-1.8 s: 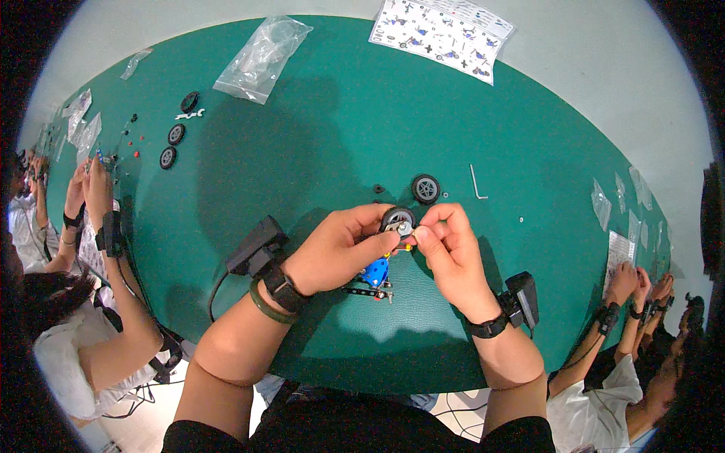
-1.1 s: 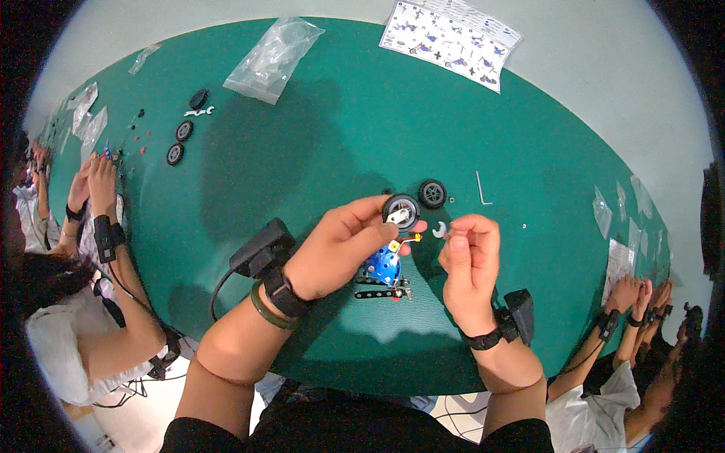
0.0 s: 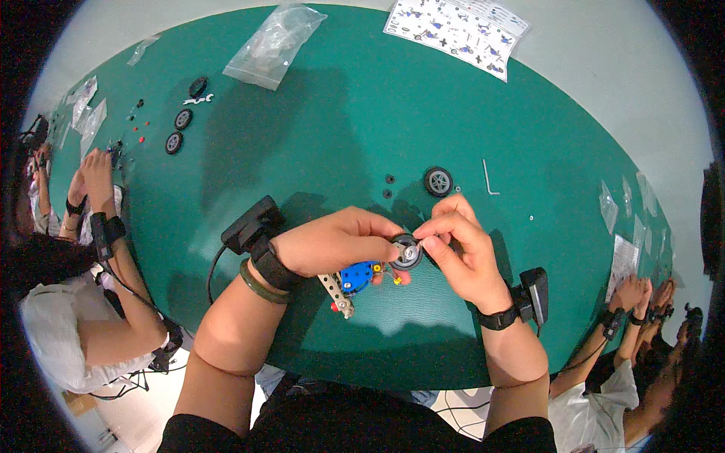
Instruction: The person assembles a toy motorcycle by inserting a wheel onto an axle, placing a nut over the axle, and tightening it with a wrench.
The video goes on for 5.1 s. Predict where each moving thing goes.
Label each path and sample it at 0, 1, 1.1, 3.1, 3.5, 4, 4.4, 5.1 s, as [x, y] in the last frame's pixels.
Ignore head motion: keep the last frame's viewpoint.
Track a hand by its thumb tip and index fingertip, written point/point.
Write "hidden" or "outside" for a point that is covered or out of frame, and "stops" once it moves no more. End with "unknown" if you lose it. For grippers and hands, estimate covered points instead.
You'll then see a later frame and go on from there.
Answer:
blue toy motorcycle with one wheel: [364, 273] [364, 244] [364, 244] [373, 249] [365, 249] [364, 274] [361, 276] [369, 260]
small silver wrench: [419, 243] [419, 230] [417, 232] [412, 235] [431, 221] [423, 245] [419, 244] [418, 233]
left hand: [399, 254]/[414, 256] [387, 211]/[404, 212] [387, 208]/[404, 210] [395, 212]/[410, 215] [392, 210]/[409, 213] [405, 247]/[419, 244] [404, 251]/[416, 252] [402, 223]/[415, 219]
right hand: [425, 244]/[423, 234] [426, 244]/[430, 228] [424, 247]/[428, 231] [417, 251]/[424, 242] [444, 223]/[439, 218] [433, 239]/[430, 235] [425, 240]/[424, 234] [416, 241]/[425, 235]

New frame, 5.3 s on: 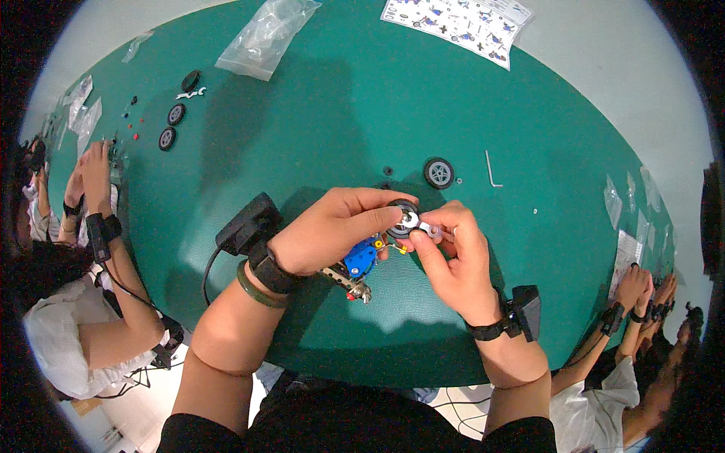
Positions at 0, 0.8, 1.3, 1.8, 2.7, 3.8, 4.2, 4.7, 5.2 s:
blue toy motorcycle with one wheel: [364, 255] [357, 260] [356, 265] [358, 262] [363, 237] [354, 270] [356, 259] [357, 241] [357, 242]
small silver wrench: [425, 226] [427, 223] [425, 238] [429, 235] [416, 232] [427, 235] [432, 227] [404, 234] [423, 219]
left hand: [399, 214]/[414, 207] [391, 229]/[407, 224] [388, 240]/[398, 232] [389, 234]/[399, 227] [388, 198]/[396, 194] [393, 252]/[405, 240] [393, 233]/[404, 223] [388, 204]/[396, 195] [389, 204]/[395, 197]
right hand: [416, 237]/[425, 226] [434, 232]/[425, 223] [431, 237]/[427, 232] [436, 231]/[430, 229] [417, 248]/[424, 230] [427, 231]/[436, 197] [430, 228]/[442, 220] [404, 253]/[416, 243] [439, 223]/[433, 211]

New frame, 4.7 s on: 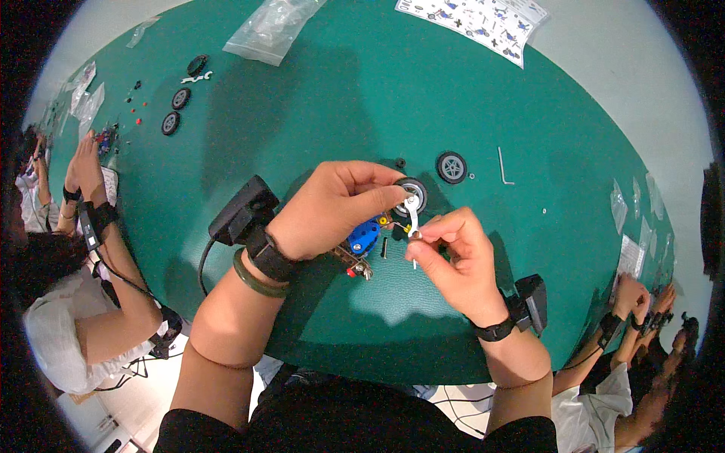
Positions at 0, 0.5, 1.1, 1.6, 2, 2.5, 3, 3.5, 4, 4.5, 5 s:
blue toy motorcycle with one wheel: [367, 233] [366, 234] [366, 244] [363, 248] [360, 250] [361, 243] [363, 237] [373, 234] [430, 234] [477, 282] [502, 259]
small silver wrench: [415, 228] [435, 214] [438, 220] [442, 225] [435, 229] [432, 228] [423, 219] [415, 206] [452, 208] [495, 211] [537, 214]
silver L-shaped hex key: [502, 168] [502, 168] [502, 168] [502, 168] [502, 168] [502, 168] [502, 168] [502, 168] [502, 168] [485, 173] hidden
left hand: [401, 196]/[408, 188] [402, 197]/[407, 190] [406, 213]/[412, 204] [400, 220]/[411, 209] [398, 224]/[409, 210] unknown
right hand: [414, 247]/[427, 238] [451, 218]/[445, 206] [441, 222]/[439, 213] [453, 218]/[451, 209] [443, 223]/[441, 212] [435, 227]/[440, 214] [428, 230]/[428, 216] [421, 220]/[430, 196] [449, 207]/[445, 192] [494, 259]/[466, 243] [533, 232]/[490, 206]

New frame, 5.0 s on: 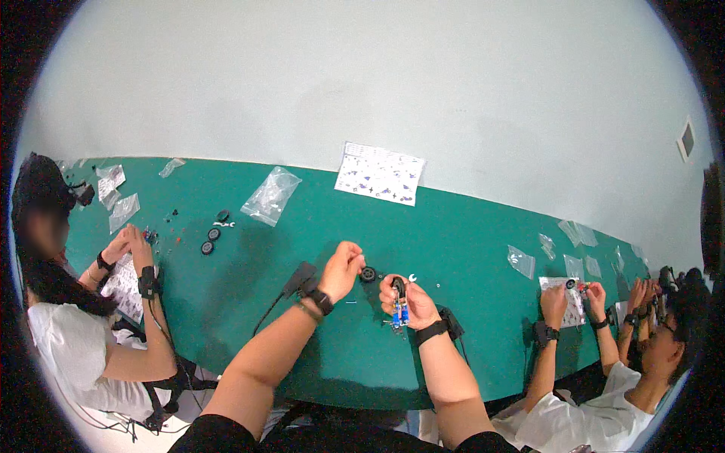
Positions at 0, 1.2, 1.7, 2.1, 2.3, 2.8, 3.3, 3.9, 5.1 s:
blue toy motorcycle with one wheel: [400, 308] [376, 303] [369, 303] [376, 308] [378, 309] [376, 309] [366, 308] [349, 308] [329, 295]
small silver wrench: [411, 279] [391, 274] [386, 275] [380, 279] [380, 279] [379, 281] [378, 280] hidden [360, 291]
silver L-shaped hex key: hidden [345, 296] [350, 282] [357, 285] [358, 286] [359, 287] [355, 286] hidden hidden
left hand: [361, 257]/[360, 257] [349, 281]/[357, 283] [346, 283]/[350, 280] [352, 289]/[352, 287] [353, 291]/[353, 288] [353, 292]/[354, 291] [349, 289]/[352, 287] [351, 291]/[357, 284] [343, 294]/[343, 281]
right hand: [410, 287]/[385, 283] [384, 277]/[368, 277] [378, 280]/[363, 277] [375, 279]/[356, 282] [377, 279]/[357, 282] [376, 281]/[357, 282] [372, 283]/[357, 284] [358, 291]/[365, 292] [362, 294]/[367, 291]

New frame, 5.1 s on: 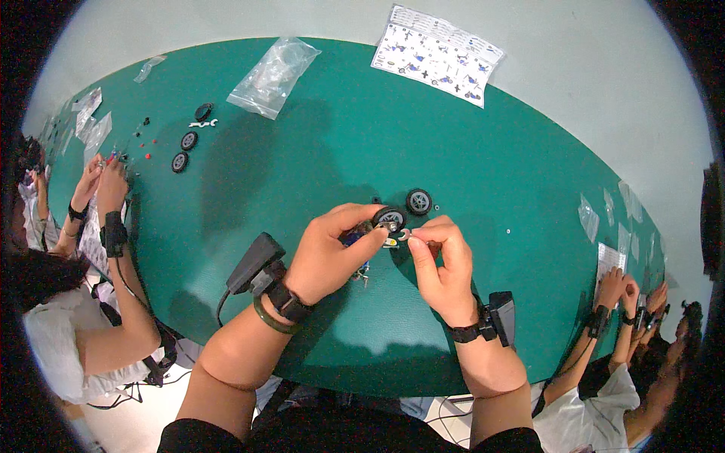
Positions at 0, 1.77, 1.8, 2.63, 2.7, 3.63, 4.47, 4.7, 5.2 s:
blue toy motorcycle with one wheel: [360, 237] [359, 250] [360, 248] [363, 244] [363, 245] [362, 255] stops
left hand: [382, 237]/[383, 214] [385, 246]/[391, 224] [386, 246]/[391, 224] [374, 216]/[380, 203] [376, 219]/[383, 206] [382, 234]/[388, 221] [379, 227]/[385, 212] [380, 229]/[386, 213] [375, 226]/[381, 209]
right hand: [413, 240]/[421, 237] [409, 245]/[416, 240] [409, 245]/[415, 240] [416, 232]/[420, 218] [420, 228]/[416, 226] [424, 231]/[420, 226] [412, 240]/[408, 246] [414, 233]/[412, 242] [407, 239]/[404, 252]

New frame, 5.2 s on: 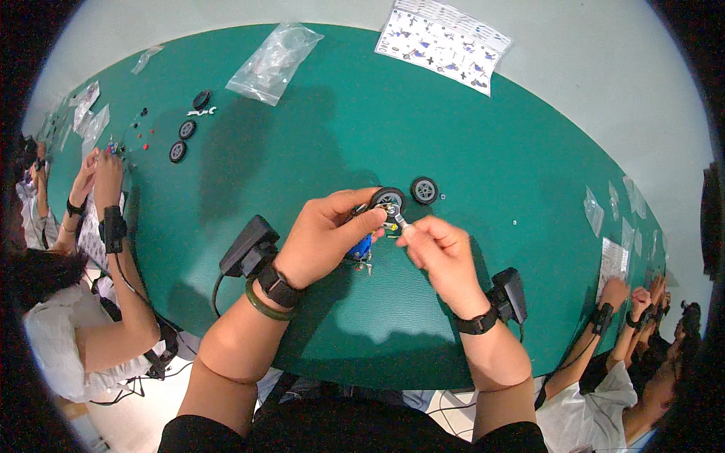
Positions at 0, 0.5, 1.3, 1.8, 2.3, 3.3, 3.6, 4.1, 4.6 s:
small silver wrench: [403, 224] [406, 221] [415, 224] [410, 226] [403, 220] [418, 221] [416, 223] [398, 235] [402, 231]
left hand: [380, 216]/[385, 198] [382, 216]/[388, 200] [388, 227]/[394, 215] [387, 229]/[393, 212] [383, 216]/[389, 198] unknown
right hand: [413, 229]/[409, 242] [415, 230]/[414, 251] [417, 226]/[422, 233] [416, 227]/[420, 236] [405, 236]/[404, 238] [421, 223]/[425, 225] [420, 222]/[425, 228] [396, 243]/[403, 253] [406, 240]/[410, 246]

